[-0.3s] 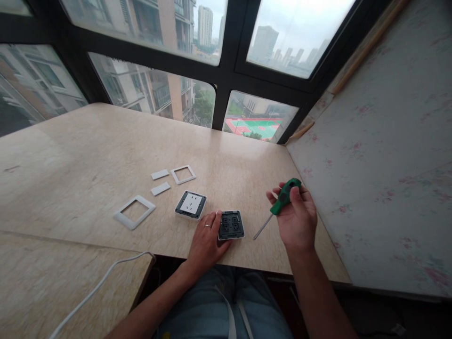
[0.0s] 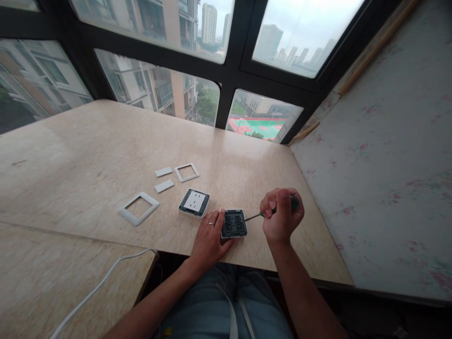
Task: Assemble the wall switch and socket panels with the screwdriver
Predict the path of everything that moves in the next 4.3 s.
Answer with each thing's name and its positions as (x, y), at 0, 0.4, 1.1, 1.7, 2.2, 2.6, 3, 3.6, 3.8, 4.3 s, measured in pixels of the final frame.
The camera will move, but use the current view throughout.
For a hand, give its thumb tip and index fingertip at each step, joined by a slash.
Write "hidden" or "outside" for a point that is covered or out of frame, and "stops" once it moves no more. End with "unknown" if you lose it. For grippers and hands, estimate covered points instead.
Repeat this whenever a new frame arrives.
green-handled screwdriver: (272, 211) (264, 209) (266, 209) (263, 203) (254, 201) (257, 206) (255, 206) (256, 207) (255, 208) (257, 211)
right hand: (284, 187)/(281, 203) (273, 185)/(270, 201) (280, 184)/(277, 202) (273, 182)/(270, 192) (247, 189)/(257, 201) (261, 210)/(258, 202) (253, 197)/(262, 200) (259, 205)/(254, 198) (252, 203)/(260, 195) (251, 208)/(256, 194)

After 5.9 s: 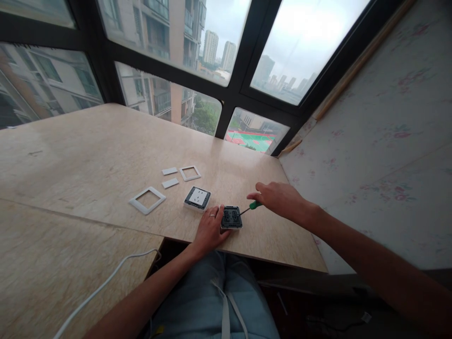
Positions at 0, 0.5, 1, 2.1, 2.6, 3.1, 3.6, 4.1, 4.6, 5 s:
green-handled screwdriver: (254, 204) (253, 203) (254, 206) (252, 204) (249, 198) (242, 203) (238, 203) (236, 201) stops
right hand: (250, 197)/(257, 193) (254, 197)/(258, 194) (251, 196)/(262, 198) (251, 196)/(257, 193) (256, 197)/(254, 194) (248, 200)/(247, 199) (235, 194)/(247, 197) (230, 197)/(237, 191) (236, 198)/(240, 191) (240, 201)/(230, 191)

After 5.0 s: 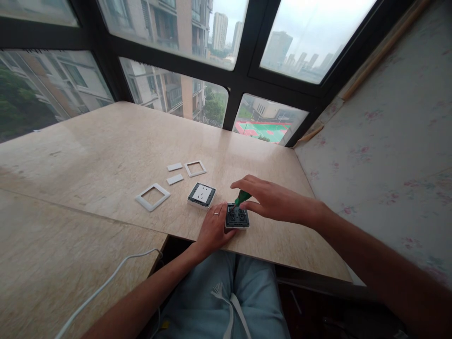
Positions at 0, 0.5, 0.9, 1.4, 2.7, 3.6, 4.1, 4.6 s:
green-handled screwdriver: (241, 198) (243, 195) (240, 195) (239, 196) (243, 200) (240, 199) (240, 193) (255, 188)
right hand: (243, 201)/(232, 189) (244, 201)/(237, 187) (244, 199)/(232, 190) (244, 198)/(234, 188) (238, 193)/(240, 178) (241, 198)/(239, 189) (243, 189)/(239, 183) (258, 187)/(261, 187)

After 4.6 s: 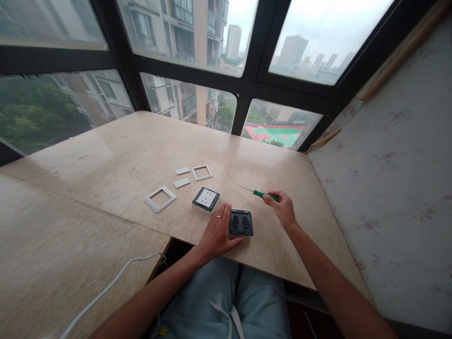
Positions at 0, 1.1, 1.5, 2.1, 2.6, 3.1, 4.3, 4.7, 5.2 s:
green-handled screwdriver: (259, 194) (253, 200) (254, 201) (240, 197) stops
dark switch module: (241, 222) (226, 205) (229, 208) (228, 204) (241, 217) (232, 218) (173, 194) (178, 185) (180, 184)
white mounting box: (242, 236) (243, 211) (245, 209) (242, 206) (251, 207) (262, 204) (224, 170) stops
left hand: (241, 239)/(233, 204) (235, 206)/(242, 203) (237, 203)/(243, 202) (233, 198)/(242, 199) (238, 199)/(247, 205) (235, 208)/(236, 205) (174, 188)/(170, 187) (184, 185)/(178, 180) (187, 190)/(180, 181)
right hand: (263, 194)/(267, 193) (259, 204)/(259, 201) (256, 206)/(255, 201) (244, 229)/(251, 197) (250, 222)/(255, 195) (273, 208)/(261, 195) (226, 162)/(225, 164) (226, 169)/(227, 169) (226, 176)/(230, 173)

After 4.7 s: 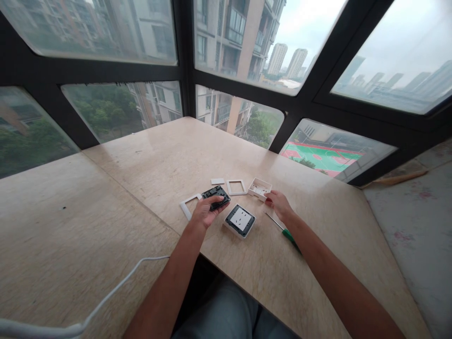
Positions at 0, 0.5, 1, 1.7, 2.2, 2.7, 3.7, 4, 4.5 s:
dark switch module: (216, 198) (219, 197) (216, 196) (216, 196) (215, 196) (215, 195) (213, 191) (214, 189) (208, 186)
left hand: (222, 199)/(217, 192) (224, 205)/(218, 194) (222, 205)/(215, 192) (223, 206)/(216, 194) (222, 205)/(215, 192) (219, 207)/(215, 192) (215, 199)/(211, 187) (212, 199)/(212, 183) (207, 195)/(206, 181)
right hand: (264, 189)/(263, 188) (264, 198)/(268, 194) (259, 195)/(265, 185) (216, 198)/(213, 190) (214, 197)/(211, 188) (213, 196)/(212, 193) (221, 199)/(224, 181) (215, 201)/(221, 183) (217, 200)/(217, 189)

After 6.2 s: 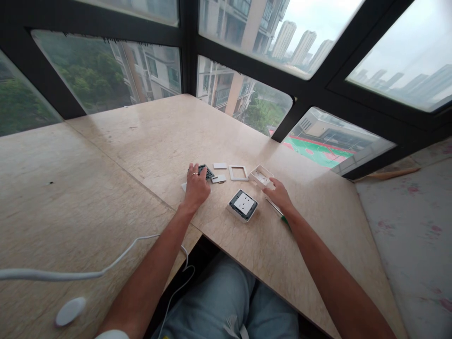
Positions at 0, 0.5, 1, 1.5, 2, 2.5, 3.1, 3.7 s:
green-handled screwdriver: (283, 218) (283, 218) (283, 218) (283, 218) (283, 218) (314, 218) (356, 206) (330, 201)
dark switch module: (205, 172) (199, 170) (194, 168) stops
white mounting box: (261, 178) (239, 174) (234, 172) stops
white socket with dark rim: (243, 204) (243, 204) (243, 204) (248, 209) (267, 220) (271, 221) stops
thin white switch frame: (238, 173) (221, 168) (215, 165) stops
white rocker plate: (220, 166) (207, 159) (202, 157) stops
left hand: (204, 182)/(208, 169) (200, 178)/(197, 167) (191, 175)/(189, 163) (229, 192)/(224, 173) (259, 236)/(261, 202) (263, 234)/(263, 206) stops
right hand: (263, 188)/(265, 178) (246, 189)/(241, 180) (244, 189)/(244, 181) (241, 220)/(247, 196) (293, 224)/(300, 208) (311, 220)/(314, 218) (346, 184)/(340, 194) (322, 184)/(318, 197)

